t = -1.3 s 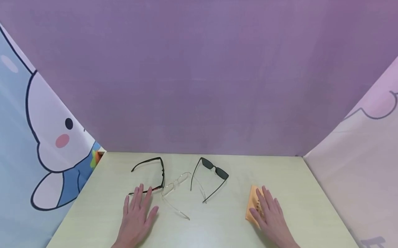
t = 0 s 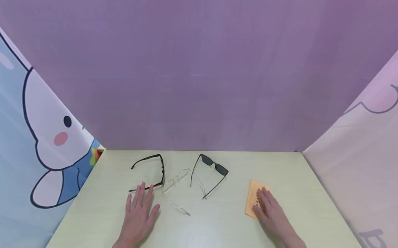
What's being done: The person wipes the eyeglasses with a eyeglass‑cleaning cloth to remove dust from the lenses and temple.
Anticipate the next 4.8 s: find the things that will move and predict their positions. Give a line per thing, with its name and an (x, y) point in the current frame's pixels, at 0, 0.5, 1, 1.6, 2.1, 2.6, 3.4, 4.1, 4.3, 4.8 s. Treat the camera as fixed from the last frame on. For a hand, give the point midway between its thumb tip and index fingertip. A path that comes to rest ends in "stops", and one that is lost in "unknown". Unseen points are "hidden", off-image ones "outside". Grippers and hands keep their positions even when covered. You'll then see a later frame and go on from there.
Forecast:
orange cleaning cloth: (256, 199) (257, 198) (252, 202) (251, 203) (253, 201) (249, 203) (246, 202) (237, 197) (236, 193) (229, 185)
thick-framed black sunglasses with yellowish lenses: (155, 172) (155, 172) (155, 172) (155, 172) (155, 172) (156, 170) (148, 174) (157, 167) (163, 166) (185, 175)
left hand: (154, 196) (156, 197) (156, 196) (156, 188) (157, 185) (158, 185) (153, 181) (156, 183) (164, 186) (182, 196)
right hand: (255, 199) (253, 202) (251, 207) (253, 203) (255, 204) (252, 205) (248, 205) (239, 198) (236, 194) (230, 187)

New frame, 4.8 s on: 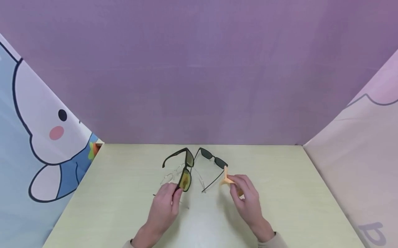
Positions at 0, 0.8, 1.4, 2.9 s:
orange cleaning cloth: (228, 180) (206, 182) (207, 189) (207, 187)
thick-framed black sunglasses with yellowish lenses: (183, 170) (206, 172) stops
left hand: (180, 191) (200, 194) (201, 195) (203, 196)
right hand: (229, 182) (203, 190) stops

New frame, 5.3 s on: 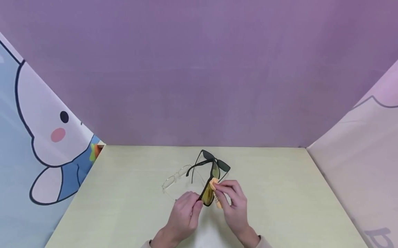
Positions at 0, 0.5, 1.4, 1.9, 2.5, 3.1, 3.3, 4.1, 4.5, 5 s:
orange cleaning cloth: (215, 188) (206, 195) (208, 194) (217, 184) (211, 193) (224, 184) (224, 181) (223, 178) (221, 177) (218, 182)
thick-framed black sunglasses with yellowish lenses: (208, 179) (205, 176) (208, 175) (210, 179) (207, 177) (209, 181) (210, 183) (212, 188) (210, 187) (209, 186)
right hand: (213, 190) (204, 200) (205, 199) (214, 187) (210, 196) (222, 184) (222, 182) (221, 178) (220, 177) (216, 180)

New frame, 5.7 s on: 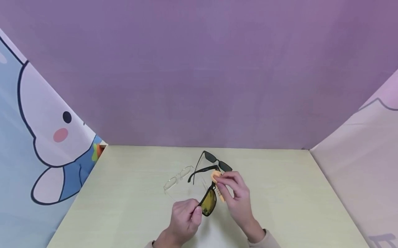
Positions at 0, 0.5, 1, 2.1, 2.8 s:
orange cleaning cloth: (218, 182) (223, 176) (219, 184) stops
right hand: (216, 181) (222, 175) (217, 183) stops

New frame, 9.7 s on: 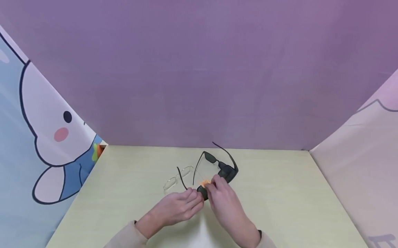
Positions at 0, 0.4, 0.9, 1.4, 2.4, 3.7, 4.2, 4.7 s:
orange cleaning cloth: (205, 184) (203, 183) (198, 188) (204, 191) (213, 177) (217, 179) (220, 172) (222, 173)
right hand: (206, 189) (203, 187) (199, 193) (205, 194) (213, 180) (217, 182) (218, 179) (220, 180)

